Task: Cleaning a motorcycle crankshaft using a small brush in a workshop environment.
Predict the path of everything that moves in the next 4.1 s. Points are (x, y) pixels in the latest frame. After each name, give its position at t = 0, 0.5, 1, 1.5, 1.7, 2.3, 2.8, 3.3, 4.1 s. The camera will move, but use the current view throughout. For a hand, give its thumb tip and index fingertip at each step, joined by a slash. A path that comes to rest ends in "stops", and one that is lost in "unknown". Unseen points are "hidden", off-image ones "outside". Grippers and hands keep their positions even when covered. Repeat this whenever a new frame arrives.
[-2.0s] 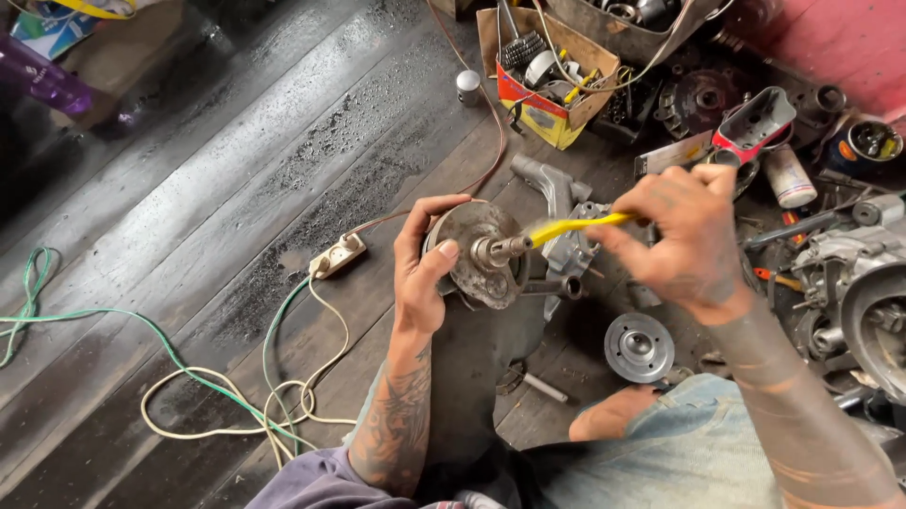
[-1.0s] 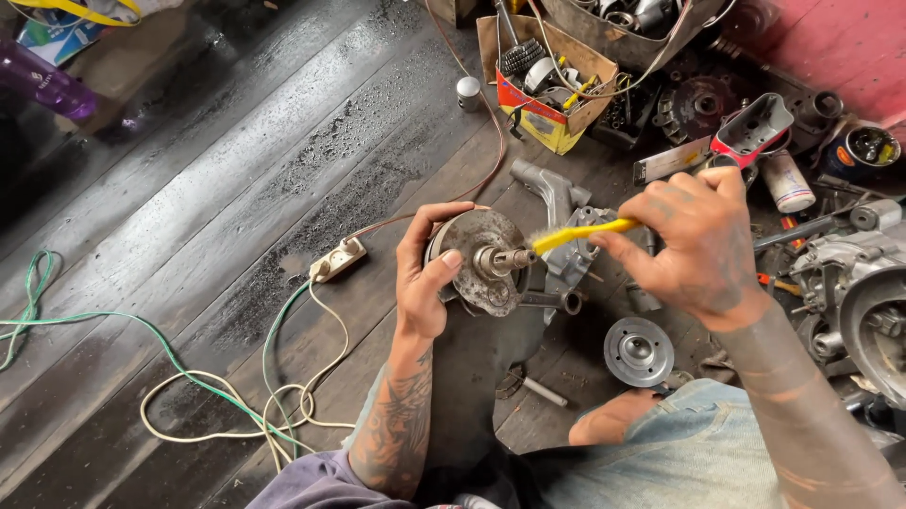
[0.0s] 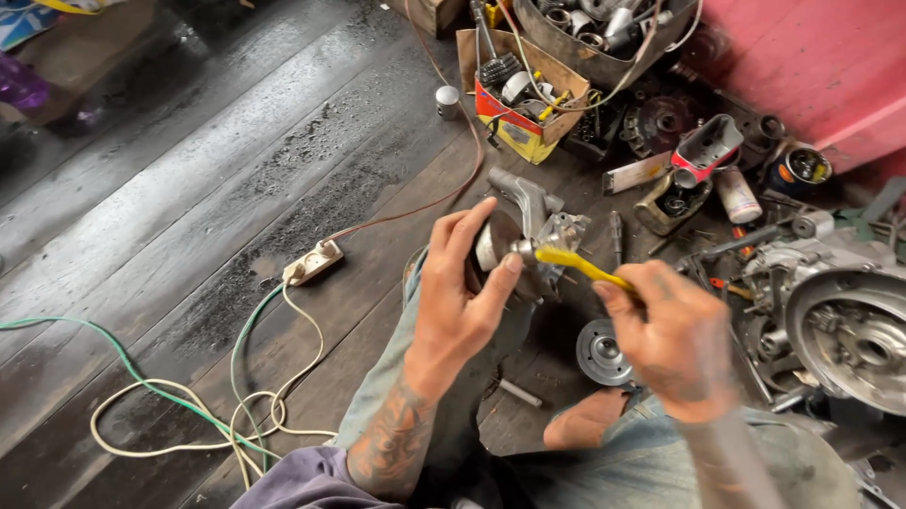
metal motorcycle crankshaft: (501, 252) (498, 256) (499, 260) (499, 261) (499, 262) (512, 263) (512, 263) (511, 270) (507, 261)
small yellow brush: (589, 269) (584, 269) (561, 281) (597, 265) (591, 266) (586, 269) (591, 269) (568, 283) (557, 278)
left hand: (520, 262)/(495, 201) (520, 259)/(490, 201) (519, 261)/(492, 204) (517, 261)/(490, 206) (518, 260)/(490, 207) (538, 279)/(501, 218) (541, 281)/(501, 218) (556, 293)/(510, 227) (531, 272)/(498, 216)
right hand: (595, 284)/(612, 283) (589, 284)/(593, 272) (565, 296)/(571, 288) (602, 281)/(608, 269) (598, 284)/(602, 272) (608, 286)/(615, 281) (610, 287)/(624, 290) (587, 307)/(598, 287) (568, 288)/(575, 282)

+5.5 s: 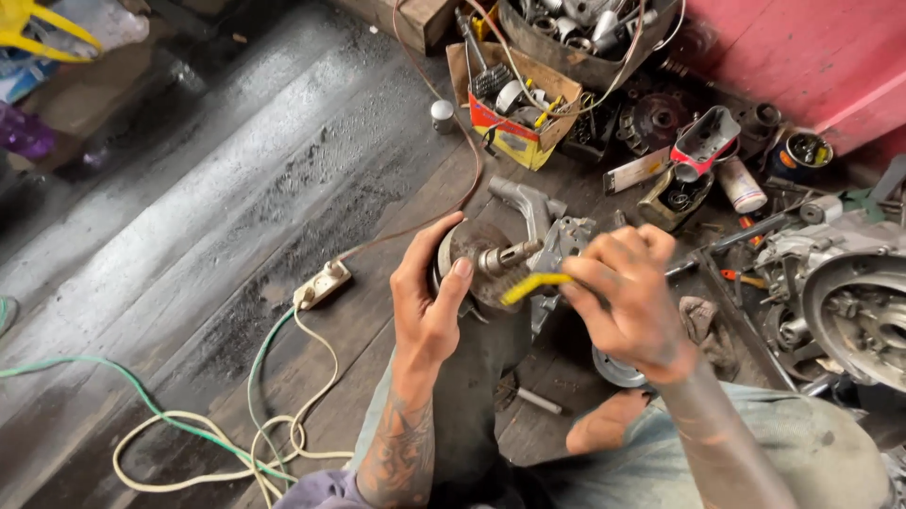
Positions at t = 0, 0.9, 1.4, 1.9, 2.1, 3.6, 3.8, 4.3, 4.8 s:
metal motorcycle crankshaft: (478, 263) (485, 281) (487, 280) (498, 283) (494, 281) (503, 285) stops
small yellow brush: (549, 279) (561, 245) (616, 259) (584, 286) (568, 266) (596, 348) (583, 320) (582, 319) (584, 328)
left hand: (472, 262)/(466, 216) (473, 286)/(483, 230) (474, 286)/(485, 228) (482, 301)/(502, 240) (483, 298)/(501, 237) (521, 305)/(516, 245) (523, 307)/(521, 248) (516, 304)/(513, 245) (524, 303)/(524, 242)
right hand: (559, 277)/(560, 275) (587, 244)/(568, 261) (624, 241)/(644, 281) (594, 276)/(630, 294) (581, 260)/(587, 285) (595, 366)/(579, 372) (583, 340)/(578, 341) (580, 340)/(577, 336) (588, 340)/(575, 351)

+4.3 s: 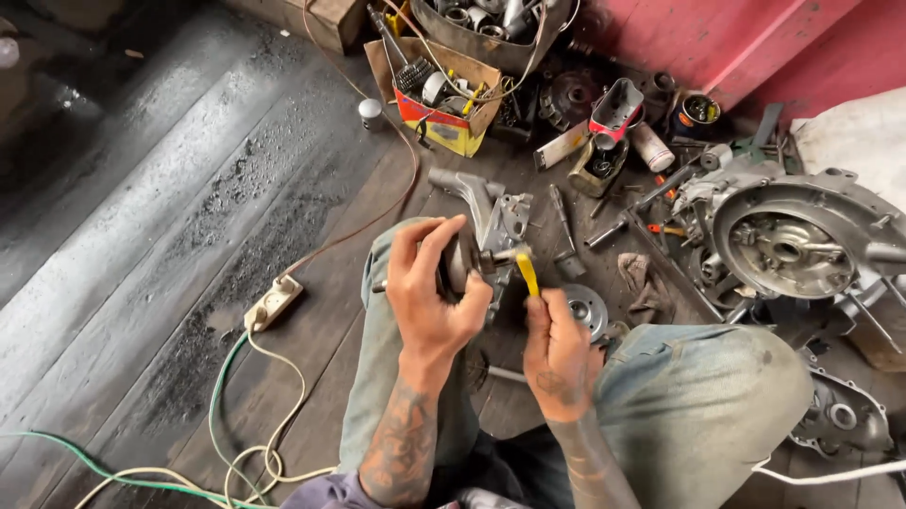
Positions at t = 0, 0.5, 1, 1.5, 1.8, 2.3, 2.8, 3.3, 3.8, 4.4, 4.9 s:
metal motorcycle crankshaft: (459, 263) (463, 266) (461, 268) (459, 266) (463, 271) (460, 270) (464, 269) (464, 266) (472, 270) (468, 278) (474, 279)
small yellow brush: (532, 287) (536, 296) (538, 306) (550, 315) (544, 305) (543, 321) (539, 311) (545, 310) (546, 226) (546, 233) (556, 222)
left hand: (473, 279)/(462, 223) (479, 278)/(471, 219) (475, 282)/(467, 222) (467, 285)/(459, 227) (475, 285)/(469, 226) (468, 286)/(460, 223) (477, 287)/(471, 231) (478, 283)/(470, 229) (486, 288)/(484, 231) (482, 296)/(482, 239) (486, 295)/(490, 242)
right hand: (534, 307)/(530, 304) (540, 305)/(531, 319) (546, 316)/(535, 324) (550, 329)/(547, 336) (555, 313)/(538, 332) (551, 330)/(536, 348) (538, 326)/(532, 329) (550, 324)/(540, 330) (517, 224)/(553, 239) (512, 233)/(553, 246) (525, 220)/(560, 236)

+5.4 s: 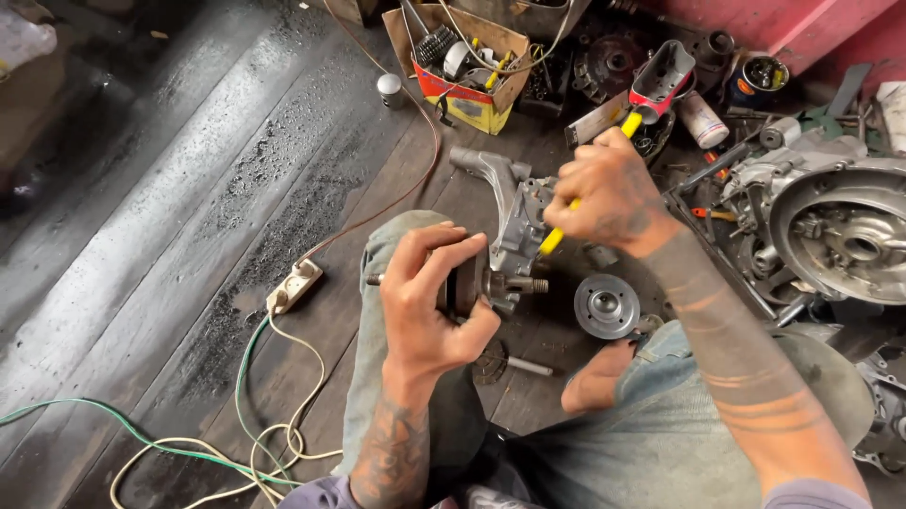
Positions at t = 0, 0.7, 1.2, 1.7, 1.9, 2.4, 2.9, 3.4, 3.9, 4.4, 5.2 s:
metal motorcycle crankshaft: (466, 284) (461, 284) (463, 288) (469, 290) (468, 288) (461, 289) (458, 287) (453, 280) (456, 275) (453, 280) (446, 289)
small yellow brush: (576, 205) (569, 229) (578, 216) (576, 223) (564, 244) (587, 225) (560, 263) (546, 272) (559, 255) (530, 295) (536, 303)
left hand: (477, 301)/(483, 241) (473, 302)/(476, 242) (477, 305)/(483, 246) (482, 310)/(492, 250) (479, 307)/(486, 248) (469, 308)/(480, 251) (470, 303)/(477, 248) (461, 298)/(472, 246) (461, 294)/(470, 242) (457, 297)/(462, 246) (446, 311)/(444, 263)
right hand: (554, 192)/(580, 210) (537, 219)/(577, 244) (558, 199)/(584, 221) (552, 216)/(578, 234) (528, 242)/(567, 259) (559, 218)/(581, 245) (560, 248)/(589, 282) (543, 259)/(573, 289) (538, 241)/(537, 264) (526, 289)/(557, 308) (513, 281)/(523, 317)

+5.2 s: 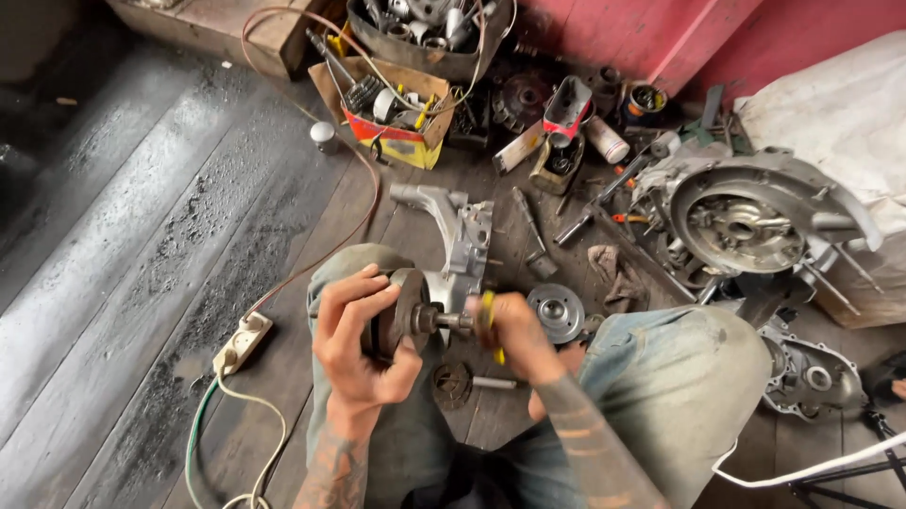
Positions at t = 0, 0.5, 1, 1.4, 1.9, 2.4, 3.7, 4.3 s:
metal motorcycle crankshaft: (403, 314) (418, 319) (418, 322) (420, 317) (418, 317) (430, 323) (436, 317) (441, 320)
small yellow brush: (491, 320) (480, 318) (509, 303) (496, 306) (507, 300) (521, 306) stops
left hand: (406, 335)/(398, 289) (424, 337)/(419, 293) (425, 343)/(424, 299) (427, 343)/(424, 298) (424, 343)/(408, 296) (444, 345)/(438, 304) (447, 339)/(441, 293) (450, 339)/(448, 296)
right hand: (466, 302)/(481, 335) (462, 288)/(480, 330) (496, 291)/(516, 327) (490, 280)/(505, 321) (499, 291)/(501, 311) (495, 311)/(507, 318) (527, 311)/(487, 286) (516, 304)/(489, 290)

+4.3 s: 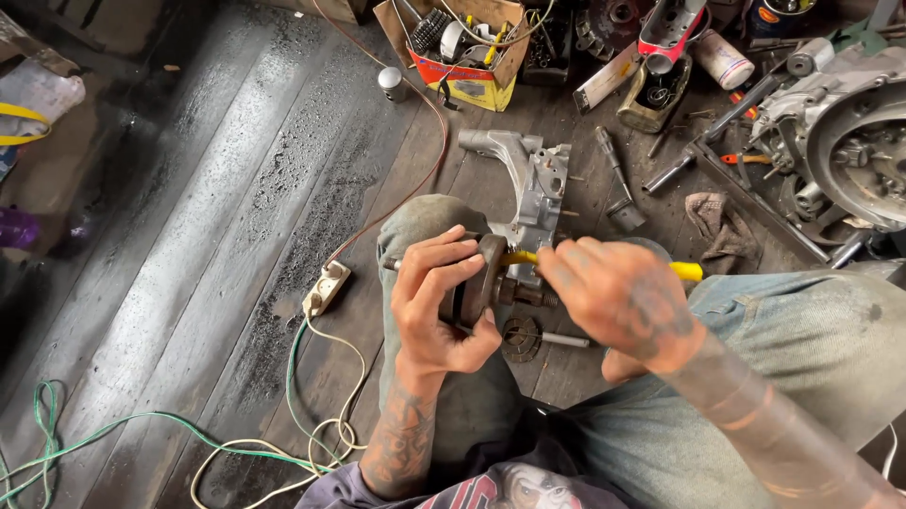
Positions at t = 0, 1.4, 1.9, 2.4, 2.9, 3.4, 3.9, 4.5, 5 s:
metal motorcycle crankshaft: (477, 284) (472, 288) (475, 278) (486, 285) (494, 274) (446, 244) (443, 248) (452, 266) (450, 279)
small yellow brush: (583, 263) (576, 271) (564, 294) (603, 281) (579, 261) (507, 235) (507, 239) (621, 243) (587, 262)
left hand: (488, 306)/(485, 259) (485, 310)/(480, 263) (491, 298)/(487, 245) (505, 315)/(500, 244) (519, 303)/(489, 221) (446, 239)/(442, 197) (461, 268)/(437, 189) (482, 314)/(415, 224) (479, 324)/(415, 236)
right hand: (572, 268)/(542, 250) (553, 278)/(537, 255) (559, 301)/(538, 287) (606, 294)/(581, 271) (576, 264)/(554, 241) (469, 242)/(480, 243) (470, 254)/(489, 250) (623, 267)/(593, 219) (621, 274)/(586, 267)

